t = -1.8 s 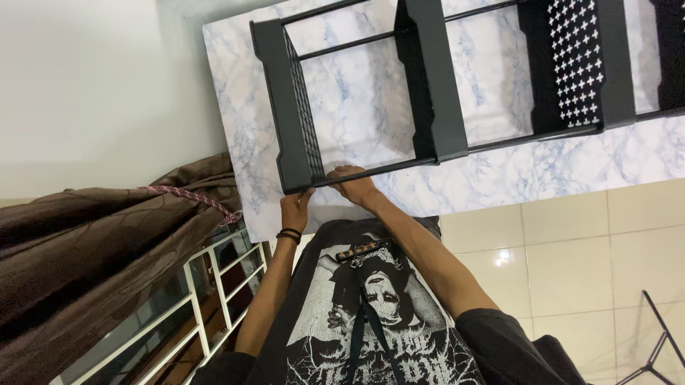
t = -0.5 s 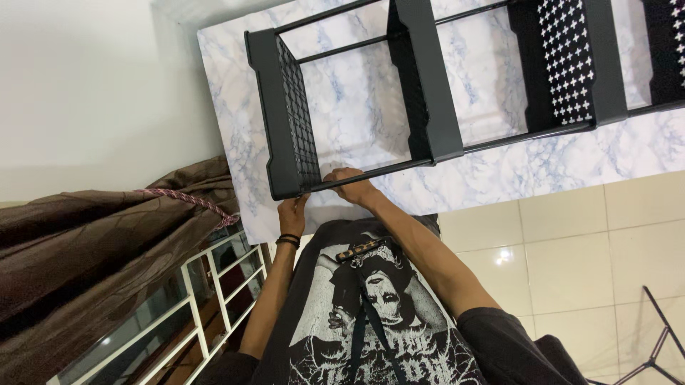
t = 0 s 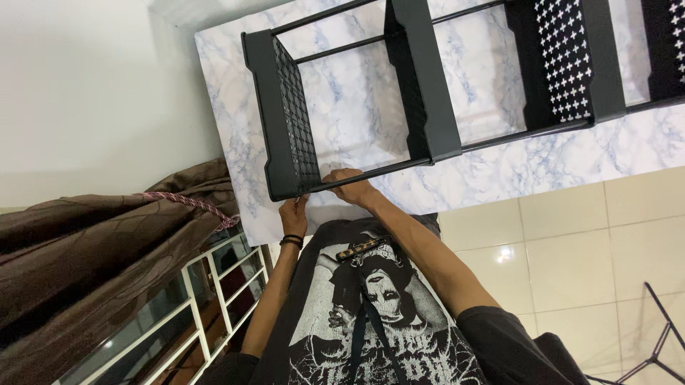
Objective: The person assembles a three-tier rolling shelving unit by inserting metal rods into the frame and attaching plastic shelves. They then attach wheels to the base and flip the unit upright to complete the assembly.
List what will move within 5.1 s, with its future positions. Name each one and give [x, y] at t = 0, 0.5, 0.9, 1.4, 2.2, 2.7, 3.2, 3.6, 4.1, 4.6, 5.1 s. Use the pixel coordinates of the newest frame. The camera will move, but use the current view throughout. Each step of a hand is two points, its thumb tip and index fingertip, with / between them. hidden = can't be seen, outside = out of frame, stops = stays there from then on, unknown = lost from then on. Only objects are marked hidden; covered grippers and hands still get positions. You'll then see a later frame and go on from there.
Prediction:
black tiered rolling shelf cart: [479, 75] [478, 77] [480, 75] [479, 78] [476, 75] [468, 78] [466, 81] [464, 81] [464, 63] [468, 48] [467, 38]
left hand: [306, 194]/[305, 195] [306, 194]/[307, 191] [311, 194]/[310, 192] [313, 193]/[310, 192] [317, 199]/[303, 187] [312, 196]/[301, 185] [313, 193]/[302, 183] [308, 196]/[304, 182] [265, 99]/[258, 95] [291, 63]/[268, 50] [293, 63]/[275, 48]
right hand: [330, 188]/[325, 183] [330, 188]/[328, 183] [335, 188]/[331, 183] [336, 185]/[331, 181] [334, 211]/[337, 206] [325, 190]/[322, 183] [320, 191]/[321, 184] [318, 192]/[320, 185] [303, 91]/[301, 69] [297, 32]/[292, 22] [294, 24]/[290, 23]

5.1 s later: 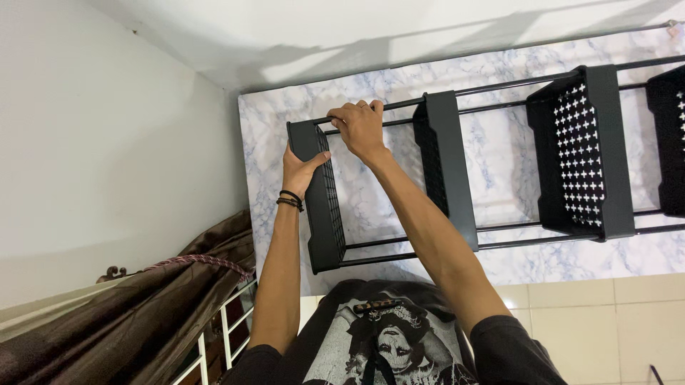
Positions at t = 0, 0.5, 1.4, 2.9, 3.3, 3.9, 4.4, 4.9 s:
black tiered rolling shelf cart: [500, 163] [498, 159] [495, 162] [472, 143] [472, 141] [474, 145] stops
left hand: [328, 153]/[312, 136] [325, 152]/[314, 137] [311, 147]/[309, 141] [312, 130]/[313, 129] stops

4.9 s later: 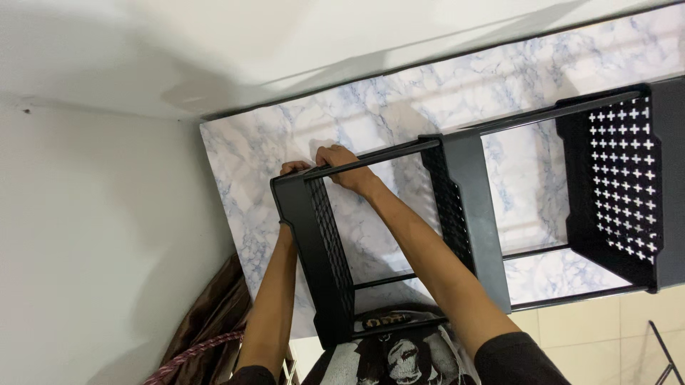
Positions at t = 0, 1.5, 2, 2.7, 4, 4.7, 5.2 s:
black tiered rolling shelf cart: [521, 203] [584, 295] [577, 325] [544, 327] [530, 276] [530, 286] [534, 267]
left hand: [303, 167]/[304, 165] [299, 220]/[290, 187] [266, 261]/[266, 223] [296, 358]/[314, 310] [321, 322]/[326, 300] [276, 281]/[265, 247] [326, 251]/[268, 222]
right hand: [326, 170]/[322, 163] [339, 217]/[349, 210] [400, 249]/[416, 222] outside outside [449, 262]/[500, 235] [445, 233]/[488, 195]

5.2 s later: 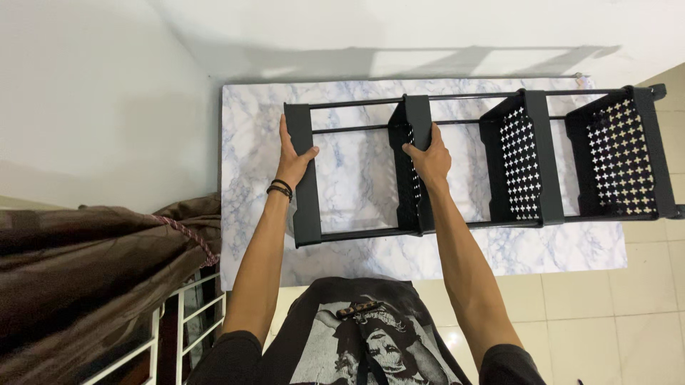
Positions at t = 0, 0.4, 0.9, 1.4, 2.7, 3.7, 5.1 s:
left hand: [317, 150]/[282, 115] [318, 150]/[283, 115] [301, 112]/[283, 102] [306, 117]/[282, 99] [393, 169]/[372, 141] [431, 149]/[397, 117] [540, 149]/[508, 122]
right hand: [404, 148]/[433, 124] [405, 147]/[429, 124] [429, 105]/[447, 94] [426, 95]/[427, 93] [519, 171]/[539, 160] [532, 119]/[536, 108] [625, 117]/[642, 118]

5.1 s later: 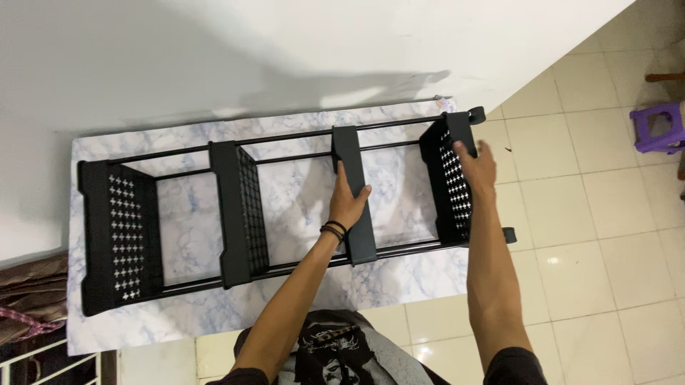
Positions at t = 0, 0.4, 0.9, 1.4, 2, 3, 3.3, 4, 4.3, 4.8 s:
black tiered rolling shelf cart: [300, 203] [301, 202] [303, 206] [285, 202] [282, 203] [297, 221] [307, 239] [307, 239] [316, 243] [285, 252]
left hand: [370, 187]/[339, 161] [372, 190]/[342, 161] [371, 195]/[342, 165] [364, 224]/[329, 198] [363, 227]/[335, 205] [348, 274]/[326, 241] [322, 305]/[303, 278] [281, 324]/[250, 309] [275, 307]/[275, 300] [248, 308]/[251, 309]
right hand: [456, 143]/[478, 141] [451, 147]/[469, 147] [459, 153]/[466, 150] [478, 187]/[487, 184] [468, 206]/[475, 224] [465, 231]/[491, 213] [462, 259]/[480, 246] [380, 297]/[412, 275] [376, 288]/[397, 271] [368, 282]/[390, 272]

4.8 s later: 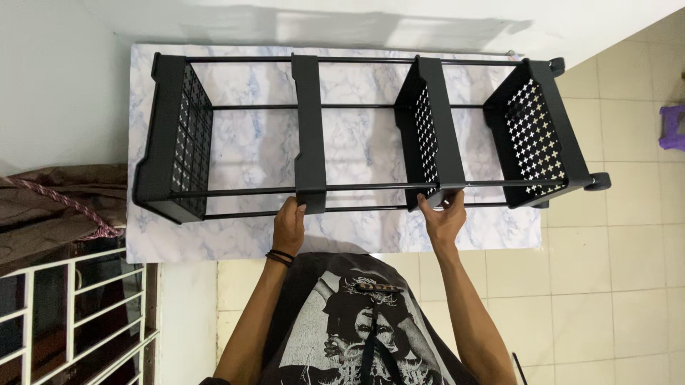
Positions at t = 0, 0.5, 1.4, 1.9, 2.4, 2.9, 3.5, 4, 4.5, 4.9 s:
black tiered rolling shelf cart: [362, 134] [343, 145] [345, 128] [347, 110] [349, 106] [355, 108] [356, 111] [351, 104] [345, 96] [344, 95]
left hand: [301, 203]/[301, 208] [285, 186]/[285, 194] [273, 124]/[271, 142] [274, 102]/[273, 120] [274, 89]/[271, 108] [279, 106]/[277, 106] [255, 133]/[246, 153] [174, 135]/[164, 122] [100, 144]/[100, 134] [97, 140]/[97, 133]
right hand: [420, 195]/[443, 188] [424, 175]/[452, 170] [433, 116]/[469, 107] [434, 95]/[464, 95] [429, 83]/[458, 86] [431, 78]/[461, 83] [366, 99]/[381, 81] [300, 118]/[319, 135] [298, 114]/[319, 130] [299, 112]/[321, 131]

